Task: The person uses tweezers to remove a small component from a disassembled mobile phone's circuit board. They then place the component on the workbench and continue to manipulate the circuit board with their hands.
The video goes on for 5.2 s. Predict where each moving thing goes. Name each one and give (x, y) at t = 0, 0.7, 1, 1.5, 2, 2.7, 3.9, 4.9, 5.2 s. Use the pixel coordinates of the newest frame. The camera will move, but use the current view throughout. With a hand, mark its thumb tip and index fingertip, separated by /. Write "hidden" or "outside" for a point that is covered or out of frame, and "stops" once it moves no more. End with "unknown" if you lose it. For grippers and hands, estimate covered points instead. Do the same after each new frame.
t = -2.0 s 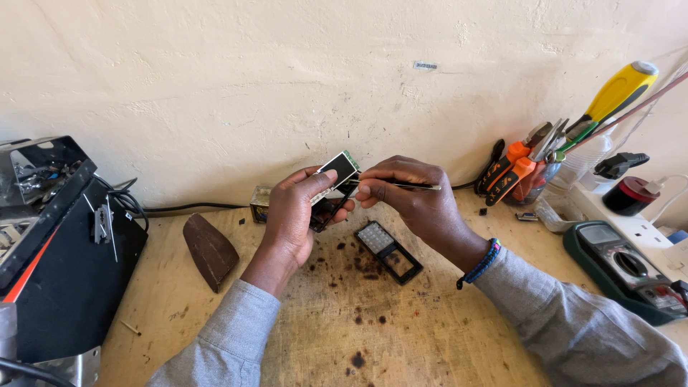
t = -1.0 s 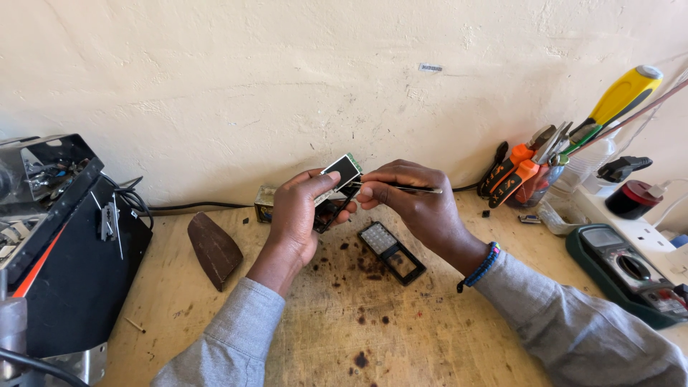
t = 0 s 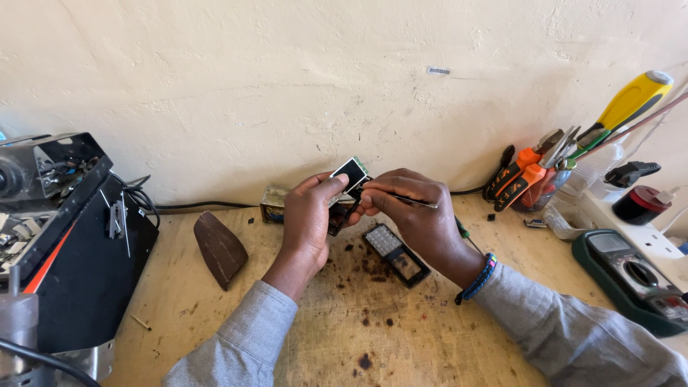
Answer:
green phone circuit board with screen: (345, 181) (350, 180) (347, 180) (342, 177) (337, 172) (343, 174) (363, 177) (360, 185) (361, 184)
metal tweezers: (402, 198) (405, 203) (403, 203) (402, 201) (431, 186) (426, 183) (437, 177) stops
black phone back housing: (343, 211) (346, 209) (343, 208) (342, 204) (345, 197) (369, 209) (368, 226) stops
left hand: (345, 178)/(346, 176) (341, 179)/(342, 175) (344, 180)/(345, 177) (341, 175)/(345, 178) (339, 168)/(344, 171) (343, 171)/(342, 172) (370, 185)/(363, 159) (336, 197)/(360, 162) (334, 195)/(363, 163)
right hand: (367, 192)/(362, 184) (371, 193)/(363, 184) (370, 193)/(362, 184) (367, 191)/(363, 184) (400, 157)/(388, 160) (379, 179)/(376, 176) (393, 165)/(383, 160) (390, 177)/(383, 166) (391, 178)/(384, 166)

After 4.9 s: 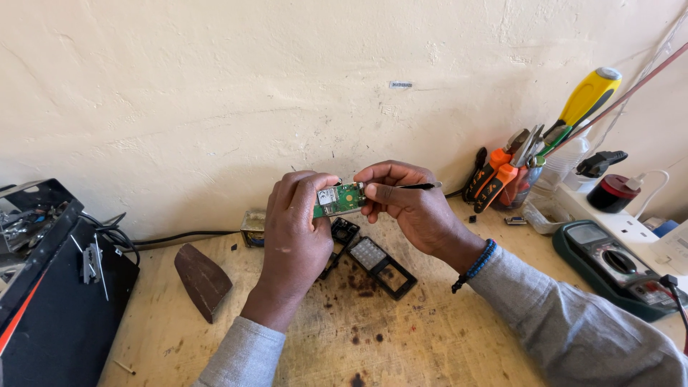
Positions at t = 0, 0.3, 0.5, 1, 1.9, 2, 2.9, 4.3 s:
metal tweezers: (409, 186) (409, 187) (409, 186) (410, 187) (404, 189) (401, 190) (395, 194) (377, 212)
left hand: (314, 214)/(333, 177) (312, 212)/(335, 178) (312, 211)/(337, 178) (311, 208)/(338, 178) (320, 212)/(321, 177) (323, 211)/(323, 178) (334, 192)/(348, 191) (340, 196)/(346, 202)
right hand: (366, 189)/(359, 178) (367, 189)/(360, 178) (367, 189)/(361, 179) (366, 190)/(362, 181) (362, 193)/(357, 179) (359, 194)/(356, 179) (357, 188)/(357, 175) (344, 214)/(359, 186)

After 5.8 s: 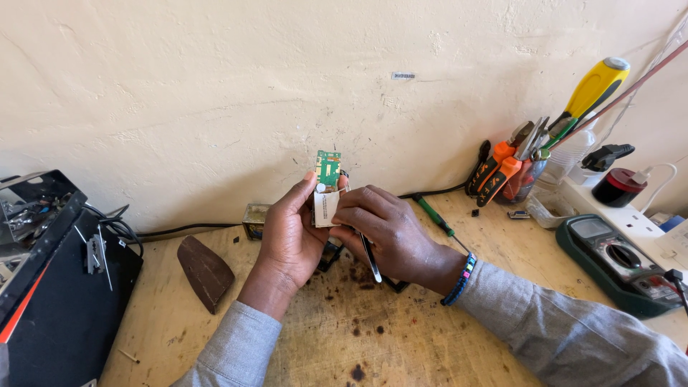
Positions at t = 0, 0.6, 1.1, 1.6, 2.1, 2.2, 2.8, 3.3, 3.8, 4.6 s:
green phone circuit board with screen: (328, 185) (329, 184) (329, 183) (330, 185) (331, 185) (330, 187) (339, 189) (342, 188) (319, 187) (305, 189)
metal tweezers: (368, 252) (364, 236) (368, 228) (370, 228) (376, 223) (386, 220) (408, 192) (398, 189) (382, 201) (377, 217)
black phone front cover with keypad: (394, 282) (394, 282) (394, 282) (394, 282) (394, 282) (394, 282) (394, 282) (394, 282) (394, 282) (419, 262)
left hand: (314, 172)/(327, 176) (313, 170)/(332, 175) (314, 171)/(332, 173) (315, 172)/(333, 173) (317, 170)/(335, 175) (318, 174)/(337, 178) (342, 186)/(349, 179) (344, 187)/(349, 178) (318, 187)/(323, 176) (311, 192)/(310, 181)
right hand: (329, 223)/(332, 221) (336, 214)/(339, 212) (342, 206)/(341, 193) (344, 202)/(342, 193) (351, 192)/(347, 186) (355, 188)/(349, 185) (372, 173)/(363, 177) (366, 190)/(361, 178) (393, 217)/(394, 218) (390, 246)/(390, 230)

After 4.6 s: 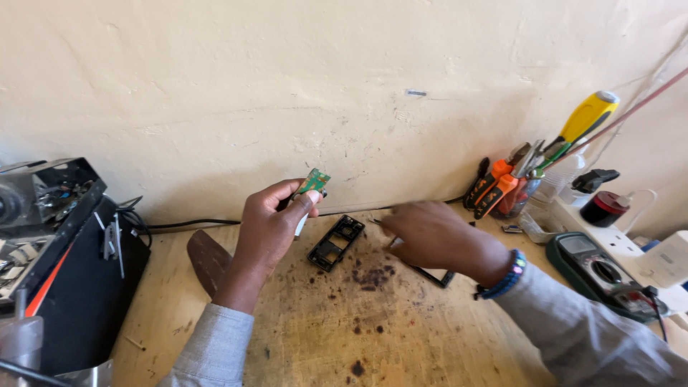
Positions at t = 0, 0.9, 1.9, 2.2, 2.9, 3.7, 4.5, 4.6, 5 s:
green phone circuit board with screen: (311, 190) (319, 200) (317, 196) (316, 197) (325, 205) (328, 207) (346, 247) (347, 249) (353, 254)
metal tweezers: (378, 223) (390, 225) (383, 222) hidden hidden (441, 232) stops
black phone back housing: (337, 243) (337, 243) (337, 243) (357, 269) hidden hidden hidden hidden hidden
black phone front cover with keypad: (424, 266) (414, 250) (406, 230) (345, 272) (372, 215) (365, 215) stops
left hand: (317, 194)/(316, 183) (321, 206)/(328, 198) (321, 202)/(325, 196) (318, 199)/(322, 197) (332, 208)/(335, 206) (338, 209)/(341, 208) (346, 257)/(348, 242) (349, 259)/(349, 242) (361, 263)/(351, 244)
right hand: (389, 252)/(389, 237) (408, 261)/(412, 243) (404, 252)/(415, 229) (355, 291)/(343, 264) (360, 217)/(357, 206) (353, 225)/(352, 211) (365, 240)/(355, 236) (362, 241)/(352, 238) (364, 237)/(356, 232)

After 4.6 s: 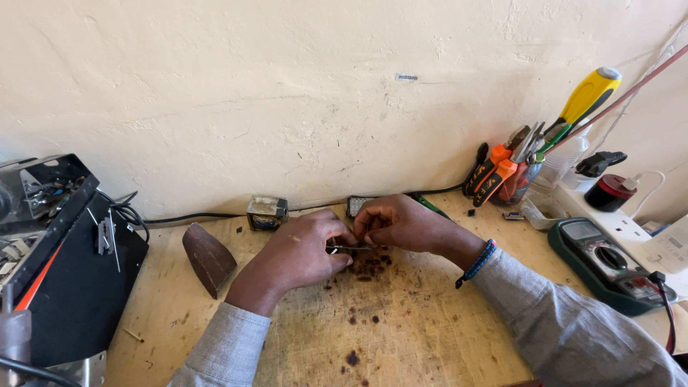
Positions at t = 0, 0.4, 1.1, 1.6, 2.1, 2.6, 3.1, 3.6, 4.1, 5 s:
small metal transformer block: (267, 213) (267, 213) (267, 213) (267, 213) (267, 213) (267, 213) (267, 213) (267, 213) (267, 213) (296, 199)
left hand: (351, 258)/(351, 240) (363, 262)/(354, 242) (376, 215)/(375, 219) (379, 212)/(380, 214) (360, 213)/(360, 215) (364, 212)/(363, 214) (376, 212)/(377, 209) (365, 208)/(366, 207) (369, 208)/(364, 205) (326, 208)/(282, 192)
right hand: (365, 239)/(355, 235) (367, 234)/(359, 229) outside outside/(38, 368) outside (80, 316)/(39, 302) (372, 169)/(354, 166) (364, 188)/(348, 190) (368, 191)/(349, 193) (365, 184)/(349, 187)

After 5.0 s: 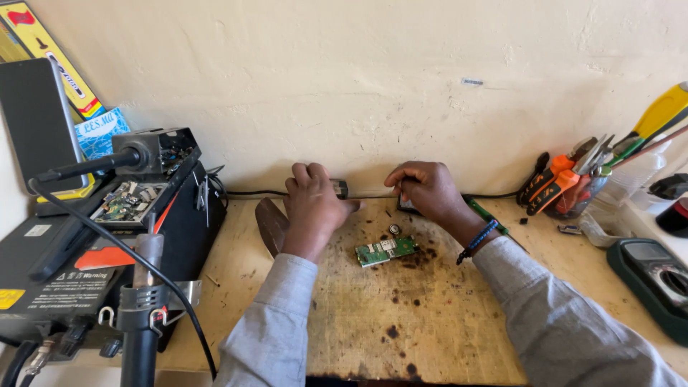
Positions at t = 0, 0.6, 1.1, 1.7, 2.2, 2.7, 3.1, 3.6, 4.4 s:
brown wedge-shaped piece: (271, 225) (288, 226) (297, 228) (296, 226) (273, 231) stops
small metal transformer block: (337, 190) (329, 198) (327, 198) (289, 196) (274, 200) stops
left hand: (364, 203)/(325, 183) (309, 203)/(310, 194) (293, 223)/(300, 220) (267, 205)/(272, 213) (332, 184)/(333, 185) (365, 195)/(358, 198) (365, 202)/(362, 203) (367, 205)/(363, 205) (351, 196)/(360, 193)
right hand: (406, 184)/(389, 186) (352, 197)/(341, 174) (331, 216)/(331, 186) (299, 209)/(299, 186) (358, 213)/(353, 212) (264, 237)/(269, 242) (256, 249)/(262, 247) (258, 228)/(261, 235) (364, 188)/(359, 181)

